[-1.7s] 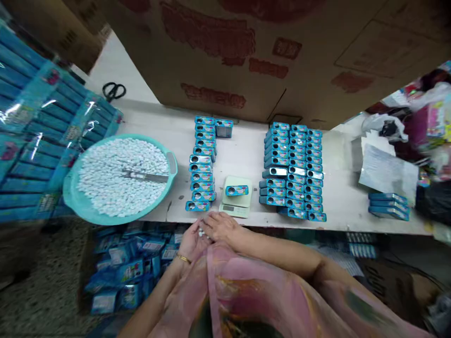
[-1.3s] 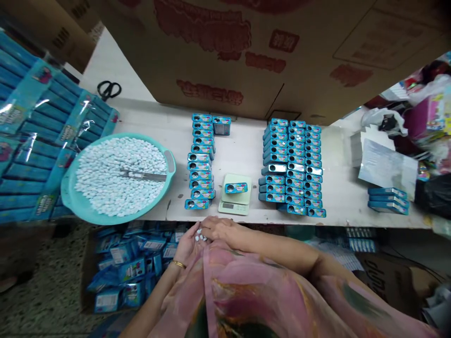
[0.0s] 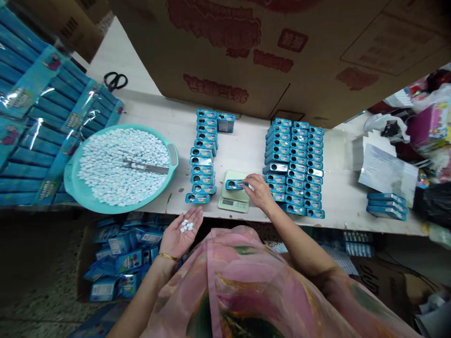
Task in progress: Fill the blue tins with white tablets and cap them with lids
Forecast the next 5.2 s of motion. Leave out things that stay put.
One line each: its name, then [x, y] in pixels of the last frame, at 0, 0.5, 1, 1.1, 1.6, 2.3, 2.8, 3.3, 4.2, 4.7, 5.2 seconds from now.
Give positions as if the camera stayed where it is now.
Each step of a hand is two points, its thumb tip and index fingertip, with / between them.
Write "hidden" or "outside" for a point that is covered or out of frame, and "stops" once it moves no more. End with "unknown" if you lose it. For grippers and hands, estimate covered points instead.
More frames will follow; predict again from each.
blue tin: [236, 185] [236, 185] [234, 185] [233, 176] [226, 126] stops
blue tin: [277, 197] [277, 197] [277, 197] [277, 197] [277, 197] [269, 197] [241, 187] stops
handful of white tablets: [187, 226] [186, 228] [185, 224] [183, 225] [183, 226] [196, 222] [197, 223] [202, 219] [213, 213] hidden hidden
left hand: [184, 216]/[192, 206] [184, 217]/[192, 209] [182, 215]/[190, 205] [179, 214]/[187, 205] [181, 216]/[186, 207] [197, 211]/[204, 204] [195, 214]/[202, 207] [198, 219]/[207, 212] [208, 204]/[217, 199] [200, 216]/[211, 209] [199, 198]/[209, 195]
right hand: [243, 186]/[241, 183] [239, 190]/[235, 182] [235, 191]/[232, 179] [237, 177]/[234, 168] [248, 143]/[243, 137] [271, 201]/[267, 200] [220, 208]/[216, 204] [203, 232]/[200, 230] [225, 208]/[218, 205] unknown

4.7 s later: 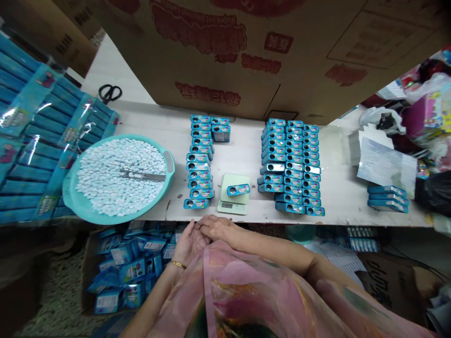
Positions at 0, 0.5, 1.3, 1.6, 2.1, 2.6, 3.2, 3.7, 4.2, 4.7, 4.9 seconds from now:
blue tin: [238, 190] [238, 190] [238, 190] [238, 190] [238, 190] [238, 190] [238, 190] [239, 189] [233, 175] [221, 136] [221, 136]
handful of white tablets: hidden hidden hidden [105, 190] [172, 199] [202, 206] [198, 210] [188, 222] [182, 216] [183, 220] [191, 217]
left hand: [199, 221]/[210, 213] [196, 203]/[206, 200] [131, 183]/[131, 187] [89, 193]/[92, 187] [164, 191]/[169, 189] [199, 199]/[205, 194] [195, 203]/[198, 199] [190, 215]/[192, 207] [184, 211]/[185, 204] [186, 215]/[186, 207] [193, 211]/[194, 204]

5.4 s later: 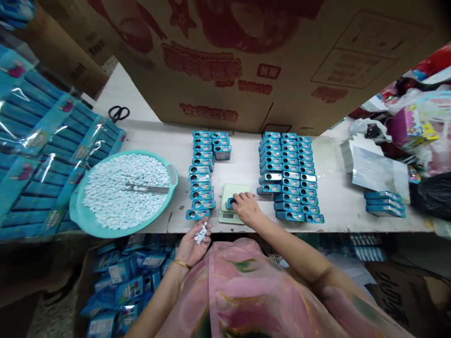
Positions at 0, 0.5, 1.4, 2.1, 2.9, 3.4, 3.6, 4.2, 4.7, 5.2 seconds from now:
blue tin: [237, 202] [237, 201] [238, 202] [225, 210] [238, 197] [237, 198] [237, 198] [235, 196] [222, 156] [222, 156]
handful of white tablets: [201, 234] [197, 242] [199, 239] [210, 218] [206, 218] [198, 235] [194, 235] [192, 229] [189, 232] [198, 231]
left hand: [203, 227]/[205, 220] [199, 235]/[201, 230] [200, 232]/[203, 226] [210, 209]/[212, 208] [207, 209]/[210, 206] [199, 226]/[200, 220] [195, 227]/[196, 222] [193, 223]/[195, 218] [190, 226]/[192, 220] [200, 223]/[202, 218]
right hand: [238, 207]/[236, 207] [213, 253]/[208, 245] [247, 207]/[246, 193] [237, 213]/[230, 202] [242, 201]/[241, 194] [247, 206]/[244, 195] [251, 200]/[252, 187] [239, 199]/[236, 188] [247, 169]/[242, 164] [265, 192]/[262, 192]

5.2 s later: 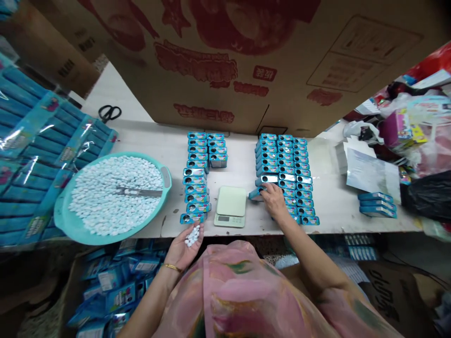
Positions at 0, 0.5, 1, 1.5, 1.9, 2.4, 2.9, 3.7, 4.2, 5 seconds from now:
blue tin: [258, 192] [235, 205] [236, 204] [236, 205] [234, 204] [225, 210] [228, 208] [234, 201] [234, 201] [223, 175]
handful of white tablets: [192, 236] [188, 243] [189, 241] [188, 239] [195, 234] [213, 212] [215, 212] [199, 239] [193, 256] [187, 245]
left hand: [194, 227]/[196, 222] [190, 234]/[191, 229] [189, 233]/[191, 227] [188, 232]/[190, 226] [195, 225]/[197, 221] [213, 202]/[216, 202] [214, 203]/[216, 203] [201, 232]/[202, 226] [197, 246]/[199, 240] [188, 238]/[191, 228]
right hand: [261, 194]/[258, 194] [243, 205]/[242, 198] [252, 203]/[252, 194] [245, 208]/[244, 196] [240, 207]/[238, 198] [233, 215]/[226, 204] [236, 216]/[230, 204] [227, 224]/[222, 215] unknown

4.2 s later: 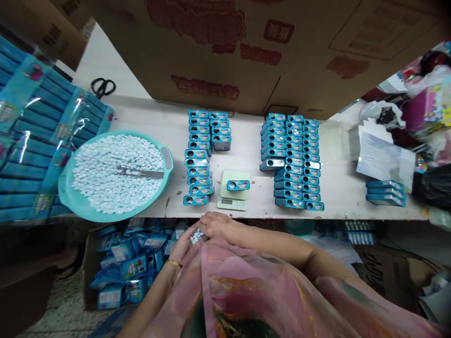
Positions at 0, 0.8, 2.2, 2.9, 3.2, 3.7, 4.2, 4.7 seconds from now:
blue tin: [238, 185] [226, 158] [221, 148] stops
blue tin: [273, 163] [273, 163] [273, 163] [239, 188] [240, 189] [226, 193] [228, 192] [236, 182]
handful of white tablets: [197, 236] [190, 226] [192, 229] [196, 222] [196, 219] [210, 200] [213, 195] [196, 207]
left hand: [200, 227]/[202, 222] [191, 219]/[194, 210] [193, 223]/[195, 215] [197, 216]/[199, 209] [197, 213]/[199, 207] [208, 189]/[213, 187] [212, 187]/[215, 185] [194, 199]/[197, 196]

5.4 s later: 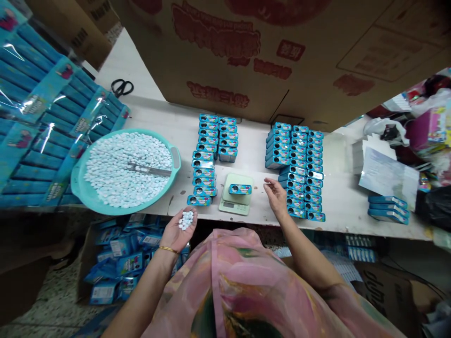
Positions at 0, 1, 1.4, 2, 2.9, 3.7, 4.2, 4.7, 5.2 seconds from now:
blue tin: [240, 189] [226, 162] stops
blue tin: [296, 213] [296, 213] [296, 213] [293, 214] [288, 214] [265, 196] stops
pale green digital scale: [236, 195] [236, 195] [237, 193] [261, 199] stops
handful of white tablets: [186, 220] [183, 228] [192, 227] [196, 224] [222, 231] [203, 238] [204, 235] [236, 234] [234, 238]
left hand: [184, 211]/[188, 207] [181, 219]/[186, 215] [191, 218]/[196, 214] [198, 216]/[203, 213] [220, 223]/[224, 218] [202, 229]/[208, 224] [203, 226]/[208, 223] [237, 224]/[240, 222] [237, 227]/[241, 226]
right hand: [266, 186]/[265, 180] [230, 166]/[228, 156] [226, 196]/[223, 190] [272, 210]/[272, 203] [295, 218]/[290, 219] [278, 199]/[271, 194] [271, 201]/[261, 198] [243, 237]/[238, 233] [242, 243]/[241, 241]

